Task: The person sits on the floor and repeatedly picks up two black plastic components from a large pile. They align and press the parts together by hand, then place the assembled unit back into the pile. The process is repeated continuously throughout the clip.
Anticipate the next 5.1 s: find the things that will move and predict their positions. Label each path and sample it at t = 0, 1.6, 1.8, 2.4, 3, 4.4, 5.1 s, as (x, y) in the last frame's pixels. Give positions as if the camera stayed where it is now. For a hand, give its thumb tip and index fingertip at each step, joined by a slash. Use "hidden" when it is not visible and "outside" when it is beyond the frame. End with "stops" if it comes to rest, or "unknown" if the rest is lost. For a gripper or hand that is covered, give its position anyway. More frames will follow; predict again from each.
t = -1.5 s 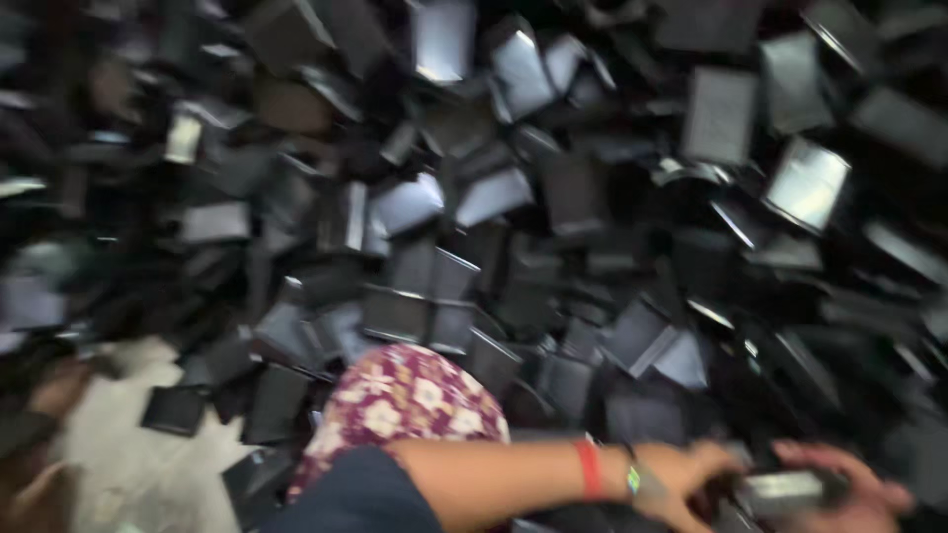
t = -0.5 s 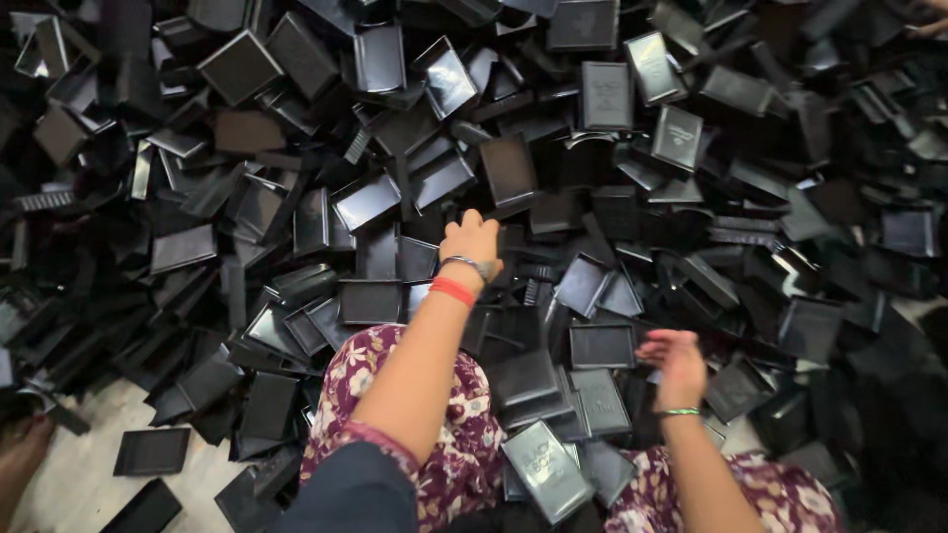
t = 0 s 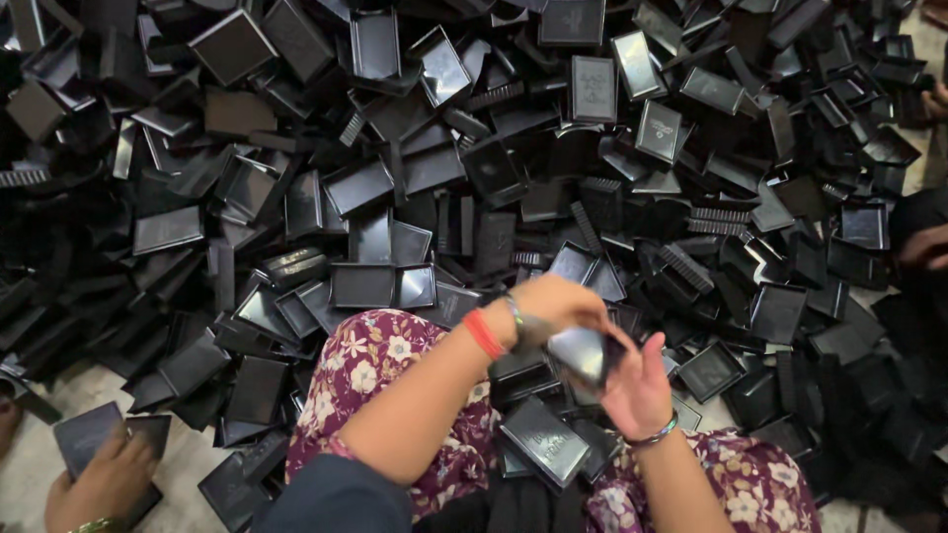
black plastic case: (584, 352) (642, 265) (711, 315) hidden hidden hidden hidden
black plastic tray: hidden hidden hidden hidden (685, 369) (630, 329) (708, 436)
black plastic lid: hidden hidden hidden hidden (520, 280) (595, 328) (708, 436)
left hand: (585, 318)/(593, 316) (650, 272)/(645, 243) (668, 326)/(673, 301) (545, 234)/(543, 236) (522, 293)/(526, 280) (599, 314)/(604, 280) (513, 287)/(516, 242)
right hand: (644, 341)/(597, 324) (669, 284)/(663, 259) (780, 286)/(735, 297) (692, 289)/(646, 284) (720, 342)/(667, 336) (639, 344)/(656, 313) (718, 454)/(726, 431)

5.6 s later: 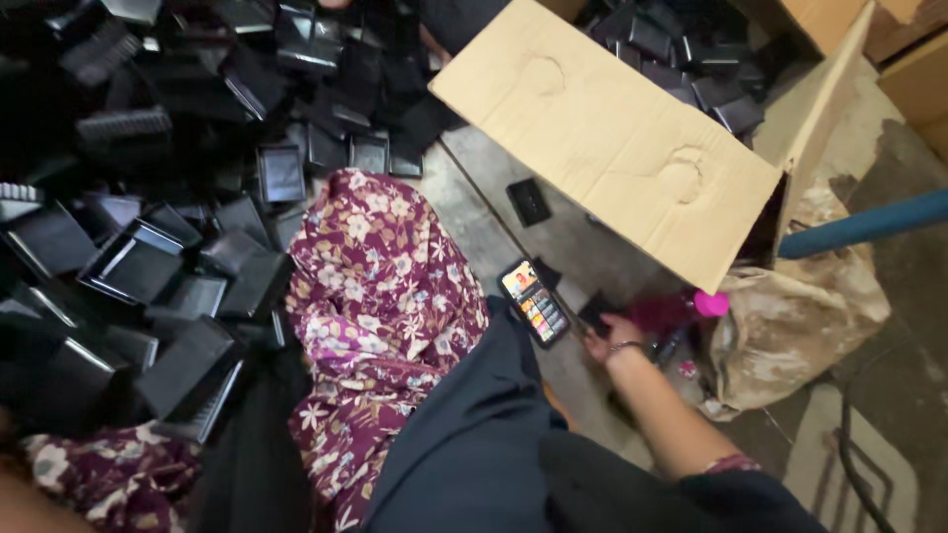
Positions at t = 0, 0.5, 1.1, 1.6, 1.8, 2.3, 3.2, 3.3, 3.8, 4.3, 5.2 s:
black plastic tray: (598, 314) (632, 351) hidden hidden hidden hidden hidden hidden hidden hidden hidden
black plastic lid: (598, 314) (632, 351) hidden hidden hidden hidden hidden hidden hidden hidden hidden
black plastic case: hidden hidden (39, 281) (106, 221) (138, 217) (162, 181) (267, 290) (245, 284) (245, 284) (245, 284) hidden
black plastic tray: hidden hidden hidden hidden hidden hidden hidden hidden (166, 164) (190, 164) (160, 158)
black plastic lid: hidden hidden hidden hidden hidden hidden outside outside outside outside (158, 157)
right hand: (597, 299)/(590, 301) (617, 342)/(633, 334) (246, 212)/(253, 192) (176, 215)/(204, 205) (161, 191)/(183, 187) (155, 197)/(143, 162) (231, 141)/(197, 179) (226, 127)/(198, 157) (187, 177)/(162, 137) (195, 139)/(170, 142) (173, 162)/(153, 136)

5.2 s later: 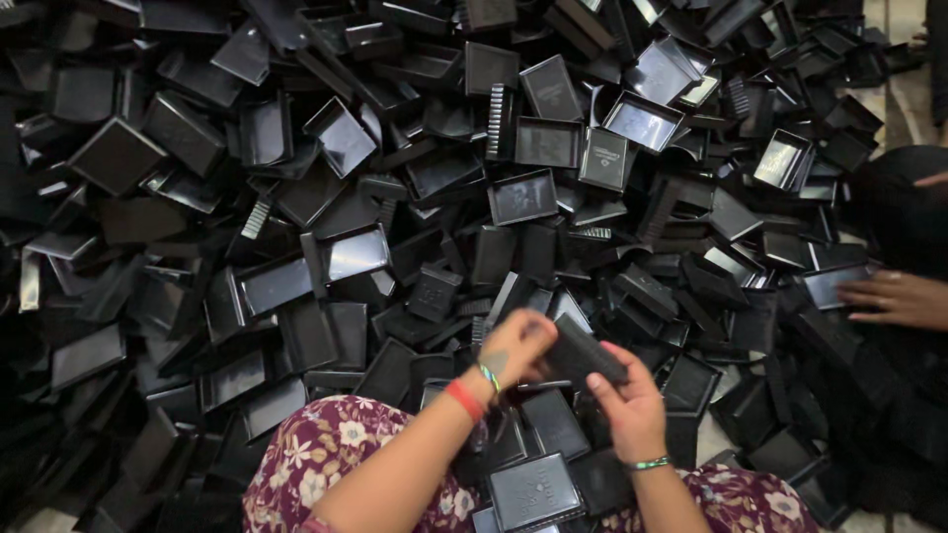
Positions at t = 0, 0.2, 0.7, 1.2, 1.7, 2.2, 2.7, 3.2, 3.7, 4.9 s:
black plastic tray: (582, 355) (569, 441) (541, 472) (541, 472) (541, 472) (541, 472) (541, 472) hidden hidden hidden
black plastic lid: (582, 355) (569, 441) (541, 472) (541, 472) (541, 472) (541, 472) (541, 472) hidden hidden hidden
black plastic tray: (512, 301) (523, 304) (600, 370) (590, 369) (585, 363) (595, 398) (573, 402) (516, 470) hidden hidden
black plastic lid: (434, 293) (434, 293) (431, 279) (575, 366) (573, 359) (596, 397) (574, 402) (516, 470) hidden hidden
black plastic case: hidden hidden hidden hidden hidden hidden hidden (500, 282) (628, 377) (493, 505)
left hand: (549, 333)/(540, 321) (520, 307)/(503, 293) (469, 296)/(441, 260) (584, 372)/(583, 317) (585, 376)/(585, 325) (590, 356)/(549, 352) (589, 333)/(562, 355) (526, 300)/(517, 283) (603, 367)/(608, 360) (528, 338)/(527, 327)
right hand: (590, 387)/(597, 347) (615, 412)/(588, 380) (621, 374)/(589, 357) (608, 382)/(597, 351) (605, 382)/(600, 347) (608, 403)/(603, 373) (588, 408)/(592, 379) (622, 433)/(575, 413) (633, 384)/(636, 346) (657, 359)/(620, 344)

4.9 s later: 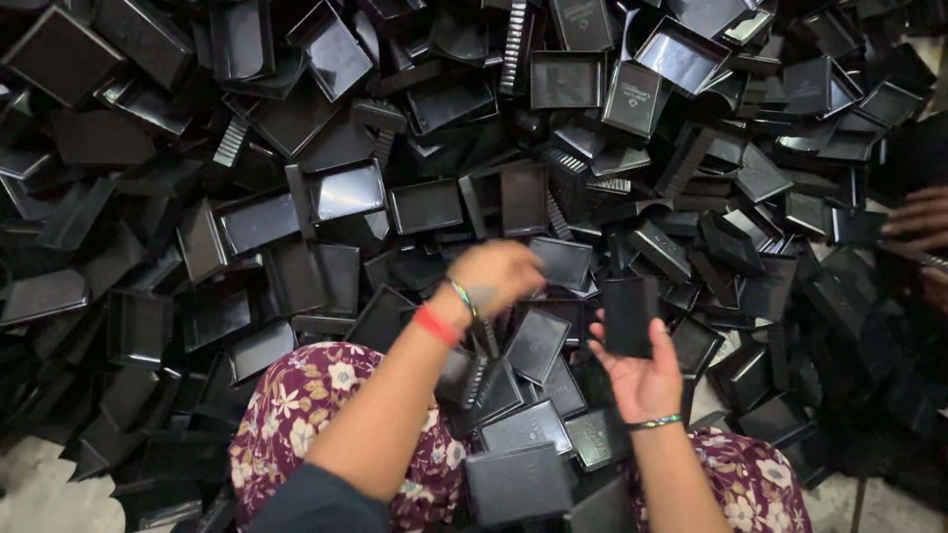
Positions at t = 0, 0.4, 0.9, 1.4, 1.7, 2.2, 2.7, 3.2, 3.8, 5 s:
black plastic tray: (628, 315) (604, 324) (622, 319) (622, 312) (600, 326) (612, 334) hidden hidden hidden hidden
black ribbed plastic lid: (560, 262) (560, 258) (592, 310) (593, 306) (600, 324) (610, 334) hidden hidden hidden hidden
black plastic tray: (427, 206) (427, 206) (427, 206) (427, 206) (427, 206) (427, 206) (633, 325) (604, 321) (644, 312) (634, 315)
left hand: (527, 295)/(526, 283) (532, 265)/(523, 267) (595, 309)/(589, 264) (612, 339)/(592, 263) (610, 347)/(606, 265) (553, 244)/(543, 235) (599, 327)/(588, 317) (492, 226)/(486, 218) (578, 309)/(580, 269) (602, 322)/(606, 258)
right hand: (660, 323)/(622, 305) (628, 331)/(601, 316) (640, 334)/(616, 305) (643, 337)/(630, 304) (620, 337)/(619, 306) (634, 358)/(626, 323) (623, 365)/(636, 297) (621, 347)/(608, 311) (645, 332)/(657, 309) (649, 340)/(639, 307)

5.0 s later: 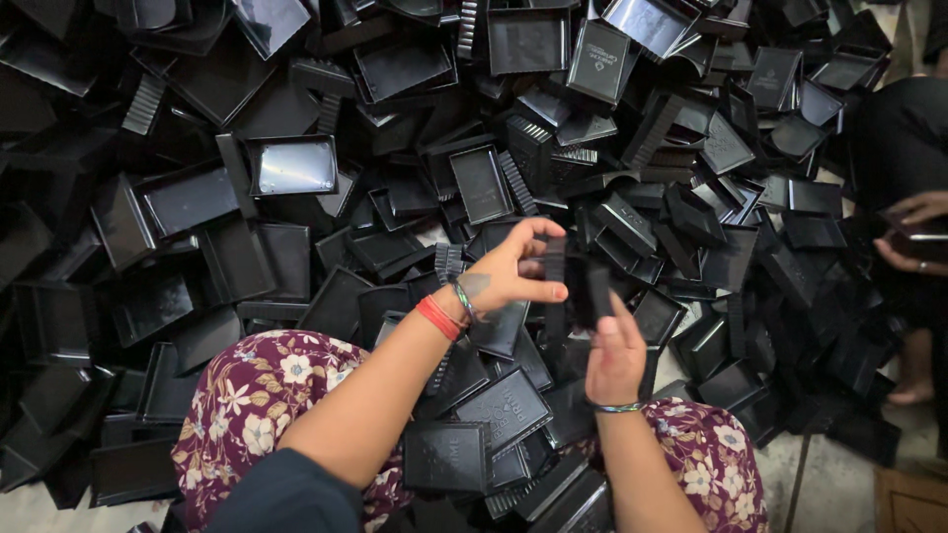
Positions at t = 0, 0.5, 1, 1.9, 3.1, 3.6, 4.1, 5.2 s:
black plastic tray: (595, 292) (587, 292) (583, 292) (538, 462) hidden hidden hidden hidden
black ribbed plastic lid: (555, 269) (561, 288) (583, 292) (538, 462) hidden hidden hidden hidden
black plastic case: hidden hidden hidden (586, 298) (570, 280) (452, 435) stops
black plastic tray: hidden hidden hidden hidden (502, 239) (501, 236) (592, 306) (610, 303)
left hand: (563, 301)/(567, 234) (567, 331)/(589, 242) (541, 255)/(532, 218) (503, 253)/(501, 222) (585, 295)/(547, 240) (508, 246)/(500, 234) (539, 260)/(537, 256) (572, 295)/(563, 277)
right hand: (609, 317)/(600, 284) (599, 324)/(605, 284) (583, 332)/(594, 296) (602, 318)/(591, 286) (557, 320)/(583, 281) (647, 295)/(603, 292) (567, 322)/(586, 279) (646, 319)/(609, 281)

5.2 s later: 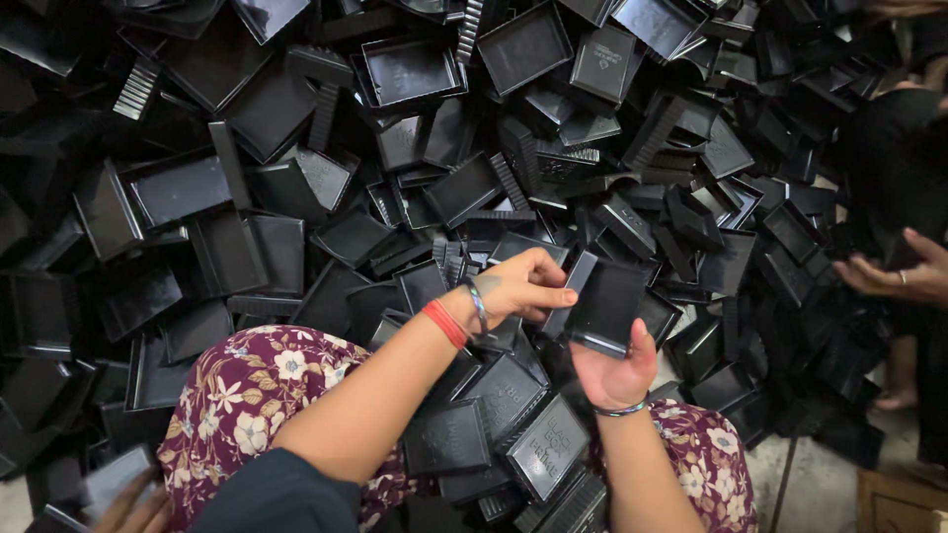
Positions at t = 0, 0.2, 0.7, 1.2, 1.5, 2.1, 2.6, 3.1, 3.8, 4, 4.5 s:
black plastic tray: (609, 305) (621, 293) (573, 290) (562, 403) (562, 403) hidden hidden hidden hidden hidden hidden
black ribbed plastic lid: (569, 293) (579, 282) (567, 287) (562, 403) (562, 403) hidden hidden hidden hidden hidden hidden
black plastic tray: hidden hidden hidden (533, 261) (584, 254) (593, 279) (602, 290) (630, 286) (550, 295) (550, 301) (555, 291)
black ribbed plastic lid: hidden hidden hidden hidden hidden hidden hidden (618, 212) (543, 291) (547, 298) (552, 286)
left hand: (570, 296)/(561, 278) (575, 313)/(564, 271) (583, 287)/(544, 241) (517, 258)/(503, 227) (578, 318)/(586, 305) (597, 289)/(586, 264) (613, 207)/(648, 193) (592, 223)/(639, 197) (557, 326)/(540, 283) (546, 300)/(514, 255) (547, 273)/(525, 249)
right hand: (644, 321)/(607, 282) (635, 314)/(609, 276) (562, 325)/(573, 296) (612, 301)/(575, 296) (595, 315)/(617, 274) (602, 307)/(622, 275) (624, 304)/(595, 287) (655, 308)/(623, 276) (570, 320)/(562, 283) (537, 343)/(562, 288) (557, 329)/(573, 295)

